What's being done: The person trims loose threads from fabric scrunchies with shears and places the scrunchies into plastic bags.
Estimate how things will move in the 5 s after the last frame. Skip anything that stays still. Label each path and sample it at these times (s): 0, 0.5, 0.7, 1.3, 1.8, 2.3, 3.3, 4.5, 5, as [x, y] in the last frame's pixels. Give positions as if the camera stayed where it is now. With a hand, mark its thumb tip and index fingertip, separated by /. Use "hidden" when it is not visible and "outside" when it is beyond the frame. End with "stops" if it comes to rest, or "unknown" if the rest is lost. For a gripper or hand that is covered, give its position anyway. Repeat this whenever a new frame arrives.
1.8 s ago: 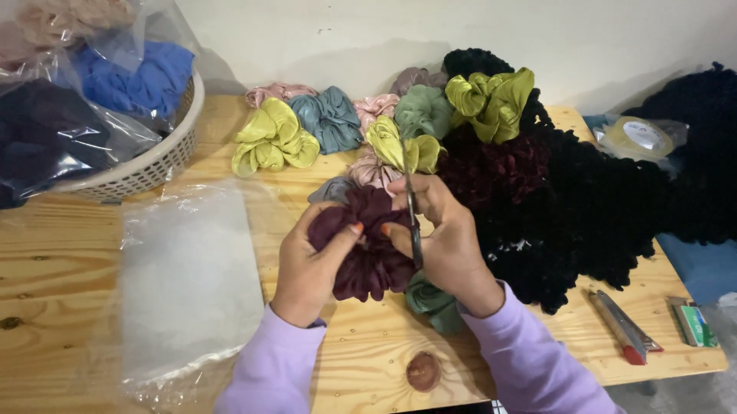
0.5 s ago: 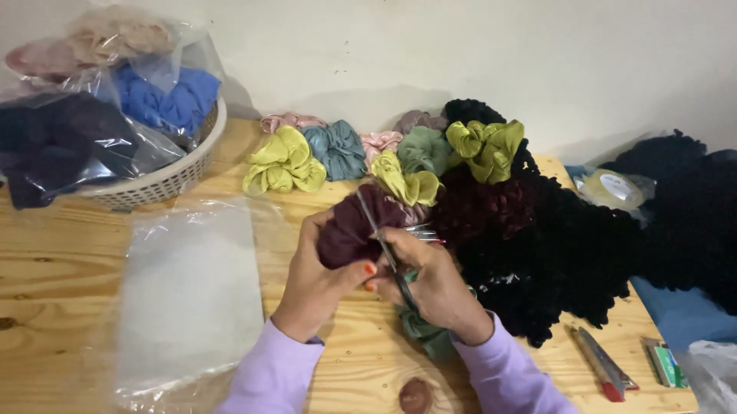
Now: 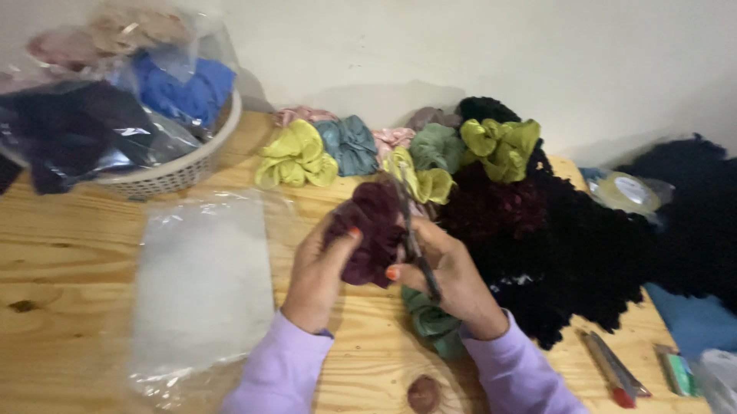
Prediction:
maroon fabric scrunchie: [368, 233] [386, 261] [384, 264] [339, 232] [342, 230] [325, 219] [346, 227] [366, 287] [370, 312]
black-handled shears: [412, 239] [423, 224] [429, 228] [400, 272] [398, 263] [432, 219] [403, 258] hidden [370, 236]
left hand: [358, 228]/[363, 210] [394, 257]/[385, 251] [384, 252]/[379, 258] [292, 207]/[307, 212] [327, 215]/[322, 212] [300, 202]/[296, 205] [324, 204]/[323, 204] [346, 260]/[338, 228] [383, 314]/[353, 260]
right hand: [389, 274]/[390, 224] [390, 259]/[401, 225] [398, 257]/[405, 229] [403, 332]/[386, 298] [404, 319]/[391, 284] [417, 257]/[423, 194] [406, 265]/[414, 248] [384, 272]/[388, 237] [377, 295]/[381, 273]

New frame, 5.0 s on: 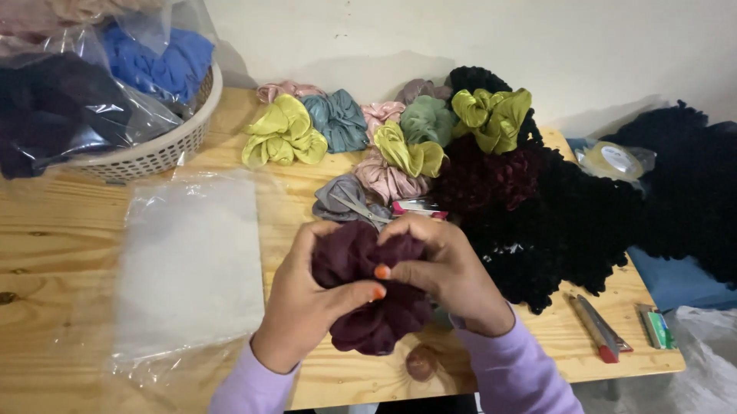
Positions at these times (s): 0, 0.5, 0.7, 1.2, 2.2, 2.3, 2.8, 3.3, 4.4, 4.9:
maroon fabric scrunchie: [368, 286] [367, 297] [366, 295] [361, 281] [382, 243] [383, 240] [376, 239] [374, 242] [370, 243] [368, 252]
left hand: [382, 287]/[349, 236] [337, 268]/[331, 255] [331, 267]/[326, 251] [349, 287]/[334, 235] [344, 324]/[303, 261] [283, 339]/[234, 280] [87, 361]/[81, 350] [92, 323]/[71, 287] [201, 232]/[220, 218] [210, 241]/[216, 236]
right hand: [376, 269]/[378, 247] [377, 268]/[372, 236] [378, 265]/[369, 230] [386, 261]/[384, 246] [392, 231]/[395, 211] [391, 228]/[387, 199] [381, 230]/[379, 199] [377, 234]/[374, 195] [377, 234]/[382, 201] [364, 249]/[367, 202]

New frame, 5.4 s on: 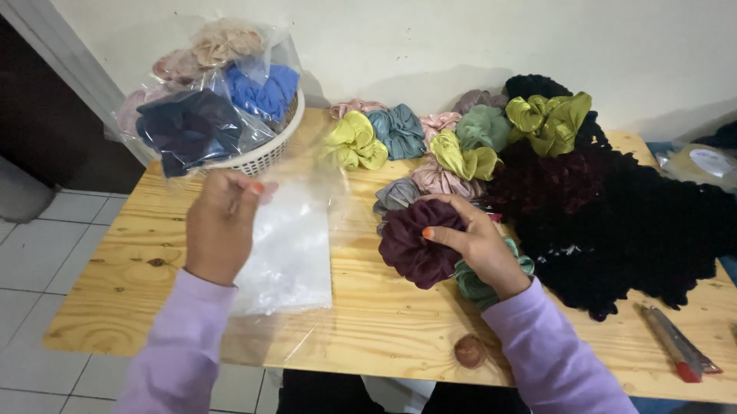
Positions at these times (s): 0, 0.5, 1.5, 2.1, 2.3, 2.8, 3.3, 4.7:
maroon fabric scrunchie: [421, 241] [451, 267] [529, 402] [597, 397] [582, 376] [545, 351] [535, 339] [503, 285]
clear plastic bag: [286, 216] [301, 199] [417, 278] [446, 343] [433, 336] [454, 279] [459, 275] [472, 263]
left hand: [261, 185]/[258, 187] [234, 155]/[232, 164] [375, 221]/[378, 206] [439, 304]/[473, 258] [430, 299]/[464, 257] [507, 314]/[427, 227] [426, 274]/[438, 238] [493, 297]/[507, 248]
right hand: [421, 232]/[422, 195] [453, 226]/[456, 228] [477, 346]/[471, 346] [514, 325]/[484, 309] [512, 284]/[479, 292] [514, 271]/[563, 295] [530, 254]/[524, 264] [527, 302]/[531, 263]

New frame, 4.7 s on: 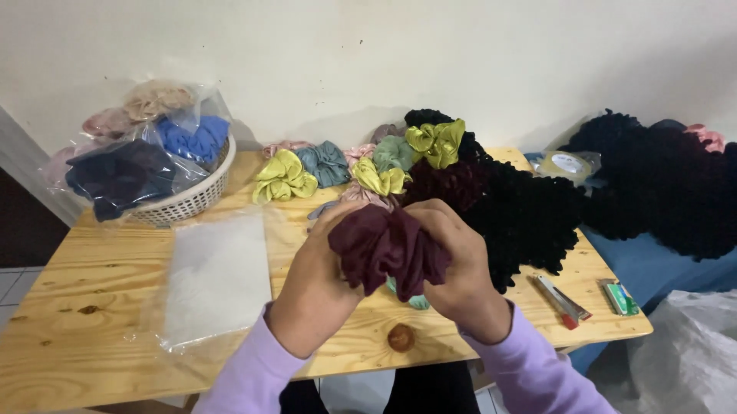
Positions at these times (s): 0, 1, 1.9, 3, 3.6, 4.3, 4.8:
maroon fabric scrunchie: [387, 248] [381, 245] [341, 228] [336, 234] [299, 227] [364, 251] [373, 268]
clear plastic bag: [363, 236] [331, 221] [328, 229] [341, 230] [321, 227] [368, 261] [370, 276]
left hand: [387, 263]/[389, 223] [368, 258]/[374, 192] [406, 276]/[414, 234] [343, 263]/[316, 217] [332, 258]/[328, 241] [370, 288]/[356, 272] [370, 303]/[362, 272]
right hand: [398, 252]/[398, 225] [388, 257]/[378, 213] [383, 263]/[382, 257] [363, 267]/[389, 238] [367, 267]/[357, 235] [386, 224]/[379, 198] [370, 219]/[377, 226]

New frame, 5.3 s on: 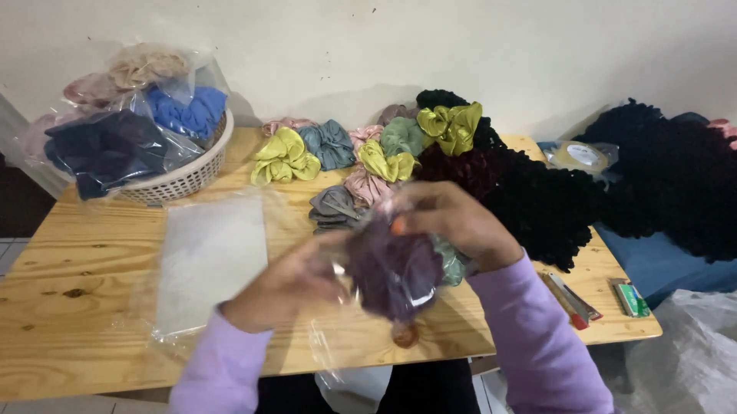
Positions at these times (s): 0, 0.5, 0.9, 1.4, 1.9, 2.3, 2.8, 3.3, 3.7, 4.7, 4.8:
maroon fabric scrunchie: [391, 268] [355, 222] [346, 249] [345, 262] [352, 261] [348, 274] [325, 258] [356, 266] [360, 292] [324, 288] [326, 286]
clear plastic bag: [375, 276] [356, 226] [343, 238] [345, 249] [352, 244] [351, 254] [323, 241] [353, 251] [353, 270] [328, 268] [329, 267]
left hand: [351, 290]/[361, 225] [316, 247]/[277, 202] [325, 242]/[294, 179] [301, 213]/[310, 204] [352, 253]/[343, 229] [326, 241]/[330, 237] [284, 223]/[287, 226] [308, 229]/[322, 216] [293, 228]/[291, 202] [320, 202]/[320, 218] [326, 209]/[325, 218]
right hand: [384, 234]/[377, 215] [408, 205]/[403, 197] [409, 228]/[404, 182] [379, 249]/[376, 233] [378, 236]/[376, 205] [396, 219]/[393, 220] [381, 266]/[379, 251] [374, 230]/[379, 228] [375, 228]/[374, 234] [379, 286]/[376, 281] [373, 291]/[372, 268]

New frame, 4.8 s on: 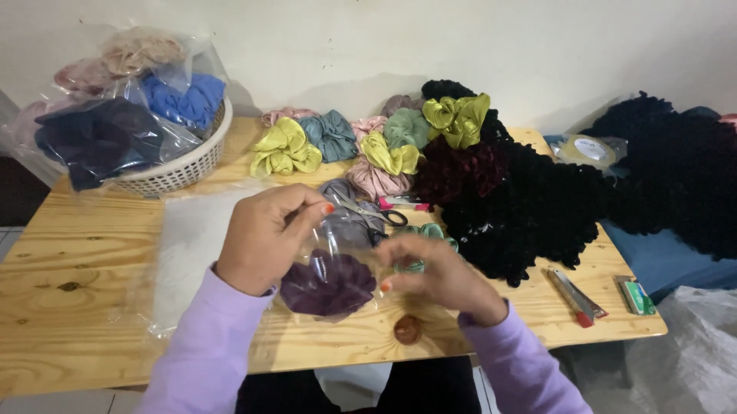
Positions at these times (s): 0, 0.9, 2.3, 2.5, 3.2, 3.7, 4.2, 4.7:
maroon fabric scrunchie: [327, 284] [353, 277] [351, 261] [348, 257] [338, 264] [340, 257] stops
clear plastic bag: [329, 265] [353, 260] [350, 243] [347, 242] [338, 249] stops
left hand: [327, 204]/[326, 213] [303, 227]/[311, 220] [312, 206]/[320, 198] [308, 202]/[316, 194] [297, 202]/[306, 191] [291, 201]/[299, 194] [293, 205]/[302, 202] [305, 211]/[306, 202]
right hand: [375, 289]/[373, 265] [379, 201]/[378, 198] [369, 192]/[365, 185] [372, 189]/[371, 183] [374, 201]/[372, 192] [384, 194]/[377, 189] [387, 194]/[376, 191] [376, 199]/[373, 192]

